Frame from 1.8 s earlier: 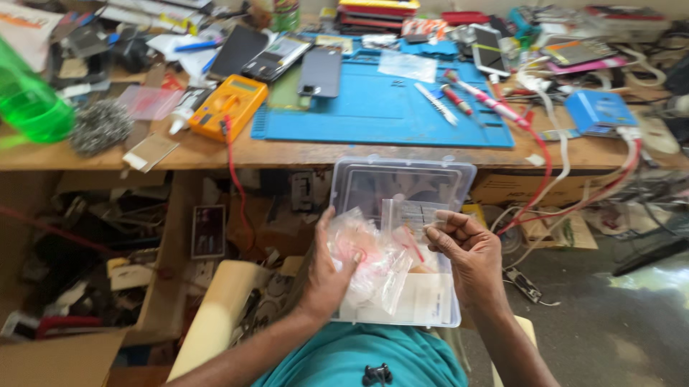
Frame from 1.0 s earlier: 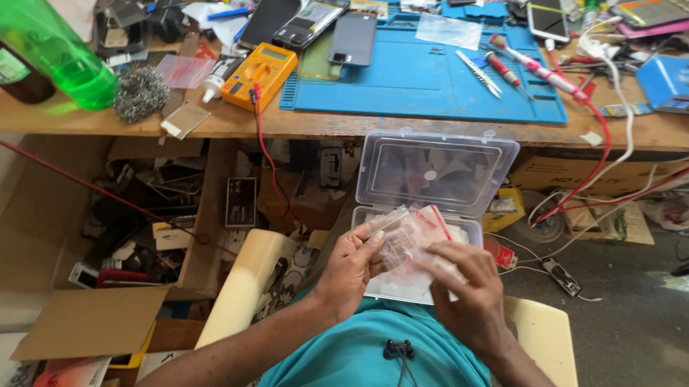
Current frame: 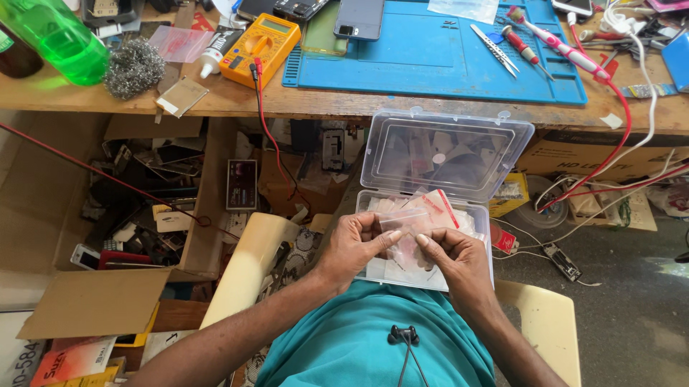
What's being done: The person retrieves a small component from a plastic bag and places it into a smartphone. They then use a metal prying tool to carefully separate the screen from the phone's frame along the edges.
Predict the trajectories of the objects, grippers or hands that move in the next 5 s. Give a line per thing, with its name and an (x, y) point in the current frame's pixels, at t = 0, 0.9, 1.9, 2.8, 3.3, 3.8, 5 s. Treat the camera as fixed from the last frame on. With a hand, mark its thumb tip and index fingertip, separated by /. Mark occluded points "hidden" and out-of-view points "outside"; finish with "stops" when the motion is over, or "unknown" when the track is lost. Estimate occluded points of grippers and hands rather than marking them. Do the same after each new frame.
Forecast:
small clear zip bag: (406, 232) (408, 228) (401, 235) (399, 231) (402, 233) (401, 238) (420, 227)
left hand: (398, 236)/(402, 231) (393, 231)/(395, 226) (389, 222)/(394, 226) (396, 237)/(385, 238) (394, 229)/(398, 233) (396, 232)/(400, 231) (383, 211)/(375, 195)
right hand: (422, 241)/(417, 242) (416, 253)/(414, 259) (420, 228)/(416, 231) (411, 239)/(414, 226) (417, 234)/(418, 232) (417, 243)/(409, 232) (434, 230)/(429, 213)

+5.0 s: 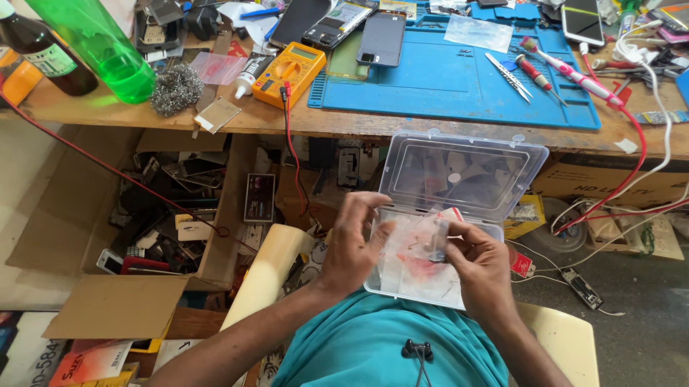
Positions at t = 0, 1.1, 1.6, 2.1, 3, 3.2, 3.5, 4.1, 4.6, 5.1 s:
small clear zip bag: (428, 239) (412, 232) (402, 238) (399, 235) (399, 233) (399, 234) (396, 231) (399, 227) (398, 244) (404, 248)
tiny dark phone component: hidden hidden hidden hidden hidden hidden hidden (415, 255) (431, 248) (439, 241)
left hand: (392, 222)/(385, 206) (393, 228)/(387, 239) (407, 251)/(406, 245) (406, 253)/(406, 244) (405, 250)/(407, 242) (405, 250)/(409, 245) (403, 247)/(405, 242) (405, 251)/(411, 246) (397, 261)/(400, 254) (405, 242)/(406, 234)
right hand: (441, 242)/(436, 226) (428, 249)/(420, 239) (424, 248)/(417, 239) (429, 247)/(426, 233) (428, 254)/(423, 246) (427, 254)/(422, 249) (430, 254)/(422, 245) (424, 258)/(419, 254) (441, 253)/(440, 242) (449, 246)/(451, 233)

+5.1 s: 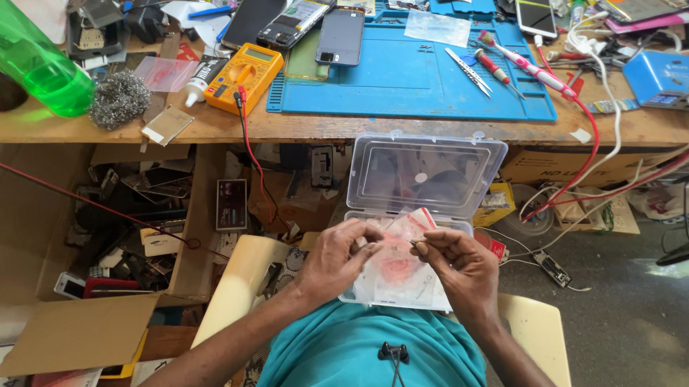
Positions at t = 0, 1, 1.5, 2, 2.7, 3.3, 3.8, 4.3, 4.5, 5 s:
tiny dark phone component: (415, 243) (408, 213) hidden hidden hidden hidden hidden (397, 65) (401, 57) hidden
dark blue-grey phone back cover: (340, 39) (340, 39) (340, 39) (340, 39) (383, 47) (400, 48) (396, 47) (398, 65) (396, 66) (402, 82)
left hand: (380, 247)/(381, 238) (399, 212)/(398, 221) (400, 174)/(397, 178) (333, 46)/(321, 21) (370, 64)/(360, 38) (376, 53)/(372, 41) (403, 82)/(386, 78) (391, 61)/(390, 55) (395, 68)/(380, 56) (412, 84)/(379, 55)
right hand: (424, 248)/(426, 234) (416, 226)/(427, 199) (451, 184)/(465, 167) (478, 100)/(487, 70) (407, 76)/(406, 60) (456, 59)/(457, 37) (417, 57)/(418, 44) (402, 67)/(403, 51) (407, 62)/(412, 45) (397, 75)/(397, 56)

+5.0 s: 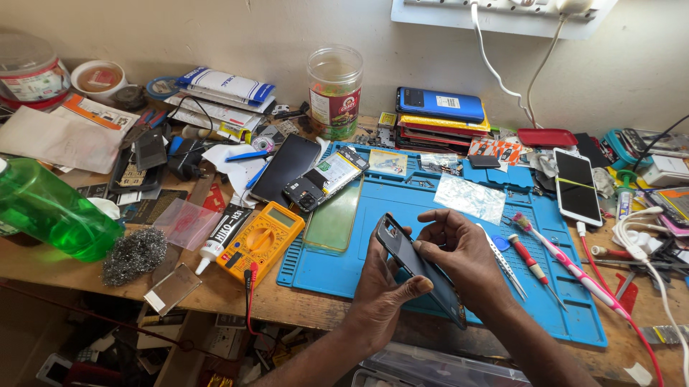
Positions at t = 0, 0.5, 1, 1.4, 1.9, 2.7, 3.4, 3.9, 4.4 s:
left hand: (429, 284)/(398, 224) (427, 279)/(401, 229) (427, 279)/(399, 227) (424, 275)/(402, 232) (413, 266)/(402, 235) (413, 265)/(399, 234) (424, 275)/(396, 227) (424, 277)/(399, 231) (427, 281)/(399, 230)
right hand: (416, 245)/(418, 221) (421, 249)/(420, 230) (422, 249)/(420, 227) (421, 247)/(420, 227) (423, 246)/(422, 227) (426, 249)/(425, 227) (415, 256)/(403, 222) (421, 238)/(426, 209) (422, 252)/(421, 218)

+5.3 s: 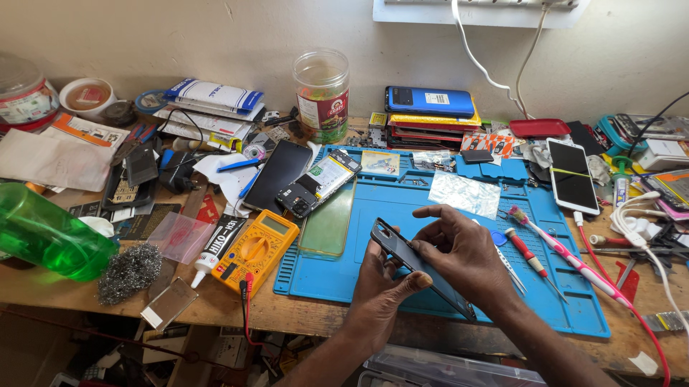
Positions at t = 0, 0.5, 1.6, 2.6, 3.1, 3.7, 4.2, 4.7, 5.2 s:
left hand: (425, 277)/(396, 230) (427, 279)/(398, 230) (427, 279)/(400, 229) (429, 280)/(403, 232) (425, 276)/(404, 232) (421, 276)/(408, 238) (424, 276)/(408, 237) (413, 259)/(415, 241) (407, 252)/(413, 241)
right hand: (417, 246)/(416, 217) (416, 249)/(411, 219) (416, 250)/(411, 221) (417, 250)/(408, 220) (417, 245)/(411, 221) (419, 250)/(409, 224) (420, 252)/(410, 226) stops

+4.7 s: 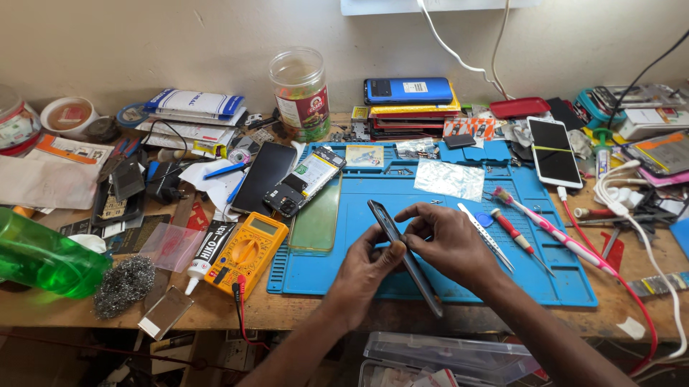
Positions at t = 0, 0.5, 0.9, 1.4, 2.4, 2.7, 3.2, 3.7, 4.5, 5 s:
dark blue-grey phone back cover: (405, 257) (399, 255) (400, 255) (398, 255) (395, 252) (402, 254) (416, 274) (415, 279) (411, 272) (389, 292)
left hand: (398, 247)/(403, 230) (392, 241)/(401, 230) (394, 243)/(401, 226) (392, 242)/(398, 225) (379, 236)/(390, 226) (370, 240)/(376, 223) (393, 243)/(398, 236) (396, 245)/(394, 244) (394, 245)/(390, 240) (367, 264)/(363, 253)
right hand: (408, 238)/(400, 220) (404, 238)/(399, 219) (404, 240)/(399, 216) (403, 236)/(399, 215) (417, 262)/(412, 252) (425, 259)/(415, 250) (433, 257)/(419, 248) (434, 259)/(420, 251) (415, 250)/(410, 245) (454, 384)/(441, 364)

